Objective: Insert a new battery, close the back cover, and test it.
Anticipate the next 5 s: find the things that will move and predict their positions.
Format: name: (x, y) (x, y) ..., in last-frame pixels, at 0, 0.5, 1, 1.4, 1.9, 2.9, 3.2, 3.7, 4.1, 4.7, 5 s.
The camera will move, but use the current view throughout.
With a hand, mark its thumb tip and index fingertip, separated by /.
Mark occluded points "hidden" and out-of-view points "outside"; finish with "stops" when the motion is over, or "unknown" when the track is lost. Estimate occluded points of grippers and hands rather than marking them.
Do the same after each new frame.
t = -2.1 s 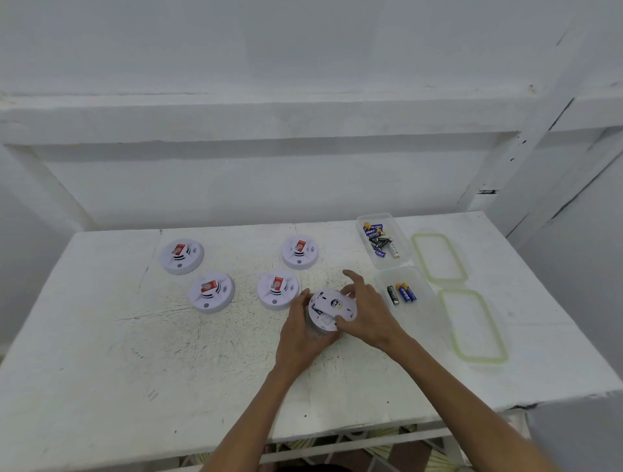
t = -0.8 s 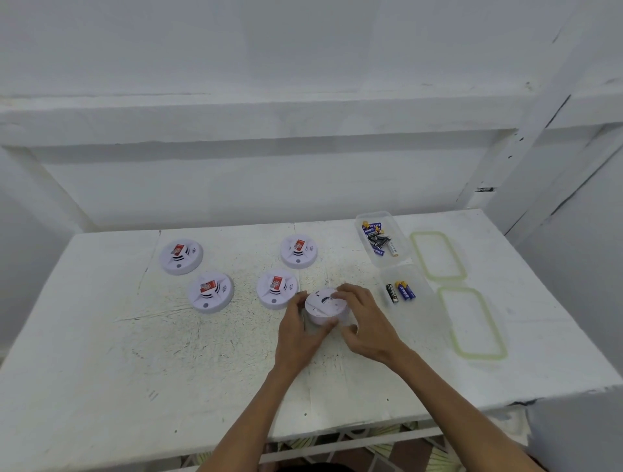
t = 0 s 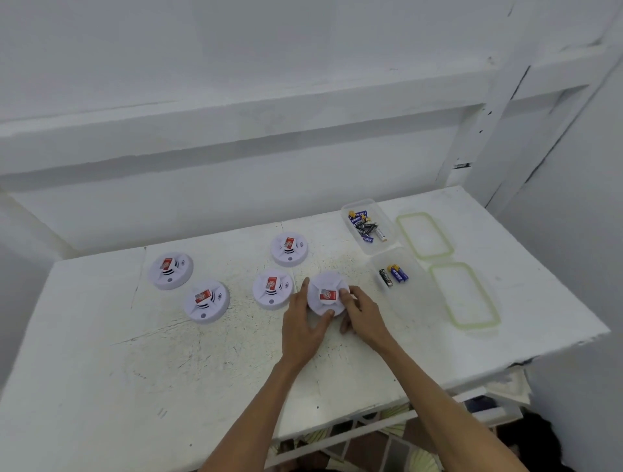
left hand: (333, 307)/(307, 277) (333, 304)/(311, 278) (332, 305)/(311, 279) (317, 295)/(310, 278) stops

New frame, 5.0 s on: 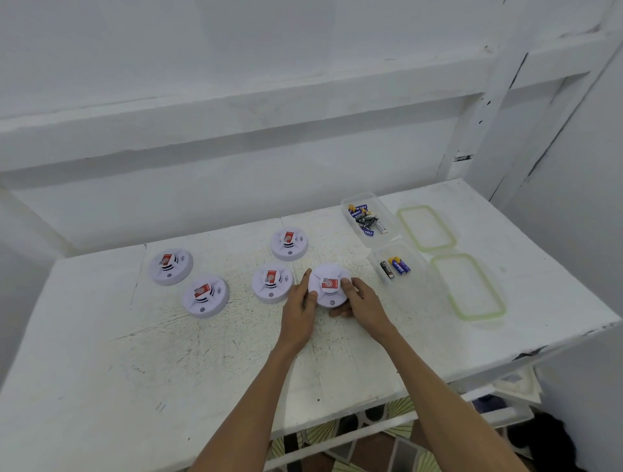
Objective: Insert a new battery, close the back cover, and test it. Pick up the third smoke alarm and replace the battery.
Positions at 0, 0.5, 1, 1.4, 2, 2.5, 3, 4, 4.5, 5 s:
white round smoke alarm: (330, 285) (330, 285) (331, 286) (306, 261) (236, 243) (234, 248) stops
white round smoke alarm: (289, 242) (289, 242) (289, 242) (289, 242) (289, 242) (289, 242) (289, 240) (321, 244) (329, 268) (323, 289)
white smoke alarm back cover: hidden hidden hidden hidden hidden hidden hidden (321, 244) (330, 263) (325, 283)
left hand: (314, 290)/(309, 272) (314, 290)/(309, 272) (316, 290)/(311, 273) (290, 267)/(285, 249) (220, 252)/(220, 243) (224, 251)/(221, 246) (282, 253)/(276, 240) (312, 256)/(306, 231) (342, 277)/(318, 253) (332, 305)/(317, 271)
right hand: (343, 279)/(336, 285) (344, 279)/(336, 285) (343, 279)/(336, 286) (319, 254)/(313, 263) (250, 242)/(253, 247) (253, 247)/(256, 250) (299, 246)/(302, 229) (334, 234)/(337, 243) (347, 258)/(349, 268) (315, 292)/(333, 268)

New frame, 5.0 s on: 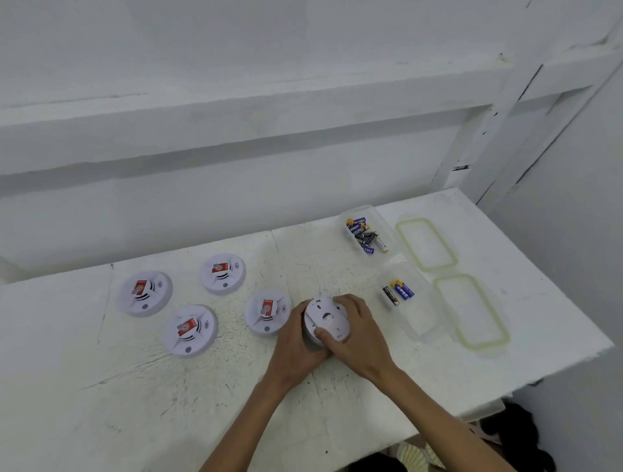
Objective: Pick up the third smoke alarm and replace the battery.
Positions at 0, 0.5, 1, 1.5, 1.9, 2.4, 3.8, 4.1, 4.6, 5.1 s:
white smoke alarm back cover: (328, 317) (323, 318) (318, 313) (309, 308) (308, 303) (310, 305) (334, 300) (346, 306) stops
black AA battery: hidden hidden hidden hidden hidden hidden (312, 314) (312, 314) (312, 314) (330, 310)
left hand: (336, 342)/(319, 304) (335, 347)/(311, 304) (336, 350)/(316, 303) (340, 347)/(316, 295) (339, 349)/(316, 302) (338, 349)/(308, 302) (333, 344)/(303, 298) (334, 349)/(309, 299) (343, 348)/(315, 303) (349, 342)/(325, 300)
right hand: (318, 329)/(335, 298) (317, 339)/(328, 302) (316, 339)/(330, 302) (314, 336)/(330, 303) (314, 339)/(327, 304) (318, 341)/(326, 303) (335, 318)/(359, 291) (350, 325)/(359, 310) (349, 312)/(343, 316) (355, 309)/(345, 314)

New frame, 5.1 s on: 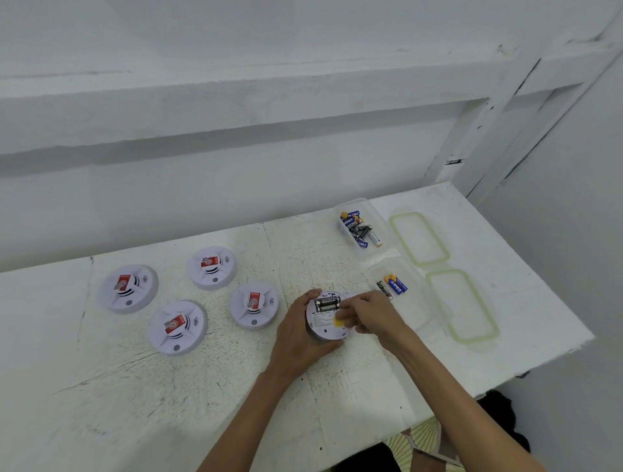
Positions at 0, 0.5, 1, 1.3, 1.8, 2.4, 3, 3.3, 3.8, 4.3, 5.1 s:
black AA battery: (328, 308) (328, 304) (329, 300) (372, 275) (395, 285) (393, 288) (391, 290) (391, 290) (391, 290) (391, 290) hidden
black AA battery: (327, 301) (327, 301) (327, 301) (327, 301) (327, 301) (327, 301) (318, 299) hidden hidden hidden (387, 275)
left hand: (344, 337)/(320, 294) (345, 334)/(321, 294) (346, 335)/(320, 291) (346, 336)/(321, 293) (346, 336)/(320, 292) (347, 337)/(321, 293) (338, 337)/(307, 289) (344, 333)/(311, 293) (345, 331)/(307, 289) (346, 336)/(308, 285) (347, 337)/(320, 290)
right hand: (350, 304)/(340, 309) (343, 302)/(346, 305) (345, 301)/(349, 300) (380, 278)/(385, 274) (403, 293)/(400, 289) (369, 284)/(364, 279) (317, 300)/(320, 293) (317, 297)/(320, 291) (312, 296)/(317, 287) (315, 296)/(318, 292) (390, 271)/(390, 273)

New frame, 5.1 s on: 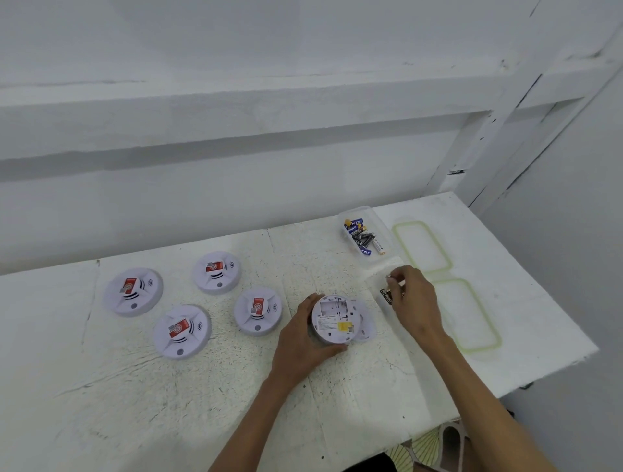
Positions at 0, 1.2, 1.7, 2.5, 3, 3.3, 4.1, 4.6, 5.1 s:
black AA battery: (391, 282) hidden (398, 297) stops
blue and yellow AA battery: hidden hidden hidden (362, 244) (328, 302) stops
left hand: (350, 344)/(323, 296) (349, 338)/(318, 291) (346, 333)/(319, 294) (346, 333)/(318, 294) (346, 336)/(316, 296) (345, 333)/(315, 296) stops
right hand: (393, 278)/(393, 280) (381, 256)/(378, 254) (369, 248)/(369, 247) (355, 257)/(355, 237) (331, 301)/(321, 295) (318, 301)/(324, 289) (337, 283)/(333, 278) (359, 230)/(354, 224) (351, 223)/(349, 220)

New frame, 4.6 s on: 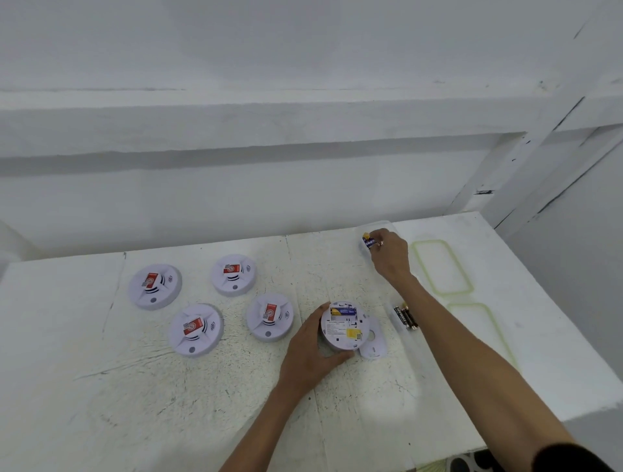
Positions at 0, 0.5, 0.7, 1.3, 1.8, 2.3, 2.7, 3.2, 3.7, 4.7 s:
white smoke alarm back cover: (373, 340) (373, 340) (373, 340) (373, 340) hidden hidden hidden (367, 331) (370, 332) (347, 319)
blue and yellow AA battery: hidden (367, 236) (368, 238) (369, 269) (349, 318) (343, 318) (344, 319) (332, 322) stops
left hand: (356, 345)/(335, 308) (355, 343)/(334, 308) (355, 343)/(333, 308) (355, 349)/(331, 307) (357, 347)/(332, 305) (356, 349)/(330, 307) (358, 346)/(333, 309) (354, 348)/(320, 305) (340, 350)/(319, 306) (348, 352)/(319, 303)
right hand: (377, 244)/(373, 238) (370, 236)/(367, 234) (371, 238)/(370, 236) (376, 266)/(378, 262) (357, 310)/(359, 311) (356, 316)/(356, 320) (357, 323)/(354, 315) (355, 342)/(376, 320) (356, 338)/(376, 313) (339, 332)/(357, 294)

